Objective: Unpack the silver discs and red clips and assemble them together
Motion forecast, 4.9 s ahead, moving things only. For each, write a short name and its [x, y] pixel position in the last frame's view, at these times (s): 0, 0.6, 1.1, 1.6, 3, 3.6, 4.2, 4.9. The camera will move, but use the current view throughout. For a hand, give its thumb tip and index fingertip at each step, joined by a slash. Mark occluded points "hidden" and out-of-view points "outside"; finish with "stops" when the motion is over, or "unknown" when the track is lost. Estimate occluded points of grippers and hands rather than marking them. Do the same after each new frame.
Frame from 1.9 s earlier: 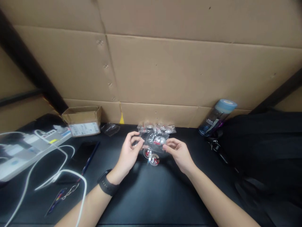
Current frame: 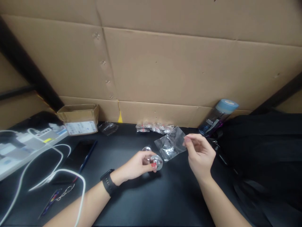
silver disc with red clip: [156, 163] [135, 151] stops
clear plastic bag: [171, 144] [168, 144] [166, 150] [148, 137] [109, 128] stops
silver disc with red clip: hidden hidden hidden hidden hidden hidden [154, 131] [159, 148]
clear plastic bag: hidden hidden hidden hidden hidden hidden [154, 132] [160, 146]
left hand: [158, 166]/[159, 159] [137, 153]/[137, 153] [140, 149]/[143, 135] [138, 142]/[143, 138] [130, 133]/[133, 127] [149, 127]/[150, 126] [152, 129]/[151, 128] [154, 148]/[155, 143]
right hand: [186, 139]/[187, 137] [180, 137]/[181, 135] [176, 139]/[177, 138] [169, 142]/[171, 135] [169, 144]/[169, 138] [167, 147]/[166, 142] [165, 146]/[165, 137] [164, 149]/[164, 148]

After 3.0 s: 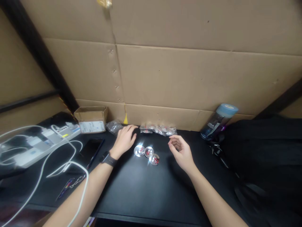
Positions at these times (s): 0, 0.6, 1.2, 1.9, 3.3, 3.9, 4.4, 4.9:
silver disc with red clip: hidden hidden [156, 132] [160, 147] [159, 148] [159, 152] [158, 158] [158, 160]
clear plastic bag: hidden hidden [156, 132] [161, 145] [159, 147] [160, 152] [159, 157] [159, 159]
left hand: [135, 132]/[137, 127] [152, 128]/[153, 127] [154, 130]/[154, 129] [156, 146]/[157, 142] [153, 149]/[158, 148] [155, 151]/[160, 147] [157, 152]/[159, 152] [156, 153]/[159, 154]
right hand: [170, 143]/[170, 138] [167, 146]/[167, 141] [165, 145]/[167, 137] [165, 147]/[165, 146] [166, 149]/[162, 147] [165, 150]/[162, 150] [162, 151]/[161, 153] [162, 150]/[161, 154]

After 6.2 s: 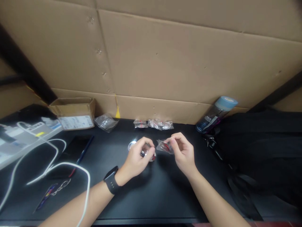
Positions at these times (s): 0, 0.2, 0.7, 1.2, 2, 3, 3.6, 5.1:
silver disc with red clip: [166, 146] [162, 151] [155, 150] [147, 138] [150, 138] [150, 138] [151, 138] [158, 141]
clear plastic bag: [164, 146] [161, 151] [156, 150] [157, 138] [158, 140] [155, 141] [156, 139] [104, 116]
left hand: [154, 148]/[153, 147] [155, 144]/[150, 141] [158, 148]/[152, 140] [150, 140]/[144, 132] [151, 142]/[148, 132] [150, 141]/[148, 134] [149, 140]/[148, 133] [101, 117]/[90, 110]
right hand: [171, 140]/[170, 143] [166, 145]/[164, 147] [165, 145]/[164, 147] [170, 138]/[170, 138] [170, 139]/[166, 137] [165, 143]/[165, 141] [163, 144]/[162, 143] [160, 144]/[160, 142]

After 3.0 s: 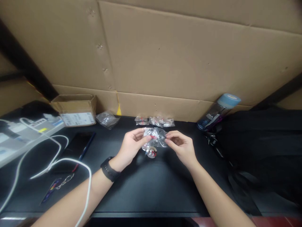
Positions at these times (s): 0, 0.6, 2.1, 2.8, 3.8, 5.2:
silver disc with red clip: [152, 135] [152, 135] [160, 138] [159, 139] [157, 143] [158, 150]
clear plastic bag: [157, 137] [158, 136] [105, 113] [108, 122] [106, 127] [106, 127]
left hand: [151, 138]/[150, 131] [151, 137]/[150, 130] [102, 114]/[91, 107] [101, 116]/[103, 112] [142, 127]/[141, 121] [153, 141]/[149, 128]
right hand: [166, 140]/[167, 138] [164, 141]/[164, 140] [162, 141]/[161, 139] [160, 141]/[159, 140] [160, 140]/[160, 142] [159, 147]/[165, 131]

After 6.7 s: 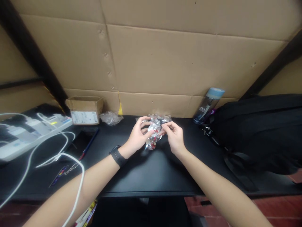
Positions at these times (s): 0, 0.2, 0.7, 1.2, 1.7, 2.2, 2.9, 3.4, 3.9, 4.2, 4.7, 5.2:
silver disc with red clip: [154, 128] [150, 125] [149, 123] [154, 127] [155, 131] [150, 137] [149, 140] stops
clear plastic bag: [156, 125] [155, 123] [154, 121] [147, 123] [119, 109] [117, 115] [111, 117] stops
silver disc with red clip: hidden hidden hidden hidden [142, 120] [142, 120] [142, 120] [140, 121] [153, 125] [155, 127] [154, 125] [153, 124]
clear plastic bag: hidden hidden hidden hidden [142, 120] [142, 120] [142, 120] [141, 122] [153, 125] [155, 126] [153, 123] [153, 123]
left hand: [155, 131]/[150, 119] [151, 127]/[145, 117] [148, 124]/[142, 113] [150, 125]/[147, 116] [114, 111]/[115, 107] [117, 115]/[117, 109] [141, 129]/[144, 125] [142, 122]/[141, 118] [155, 134]/[152, 122] [153, 130]/[154, 127] [149, 124]/[148, 117] [155, 132]/[155, 122]
right hand: [163, 124]/[164, 127] [165, 124]/[167, 126] [161, 126]/[162, 124] [157, 131]/[155, 128] [157, 131]/[159, 132] [154, 135]/[153, 136] [156, 134]/[155, 133] [157, 131]/[157, 125] [157, 130]/[158, 127] [158, 130]/[160, 126] [158, 132]/[157, 125] [159, 131]/[156, 126]

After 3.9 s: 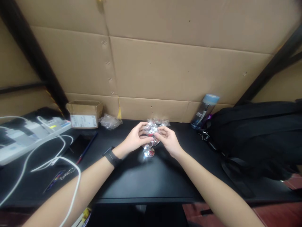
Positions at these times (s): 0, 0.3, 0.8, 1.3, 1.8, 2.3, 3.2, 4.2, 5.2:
clear plastic bag: [151, 129] [152, 131] [151, 128] [151, 128] [152, 128] [154, 128] [153, 132] [148, 129] [113, 120]
left hand: [153, 138]/[151, 127] [151, 134]/[152, 131] [147, 128]/[146, 122] [153, 137]/[153, 126] [154, 138]/[152, 127] [154, 139]/[152, 127] [152, 133]/[152, 133] [149, 131]/[147, 126] [110, 116]/[108, 114]
right hand: [155, 135]/[156, 132] [156, 134]/[158, 131] [156, 137]/[154, 130] [157, 135]/[154, 130] [157, 136]/[154, 135] [161, 129]/[161, 130] [163, 128]/[166, 128] [153, 138]/[152, 135] [156, 134]/[156, 136]

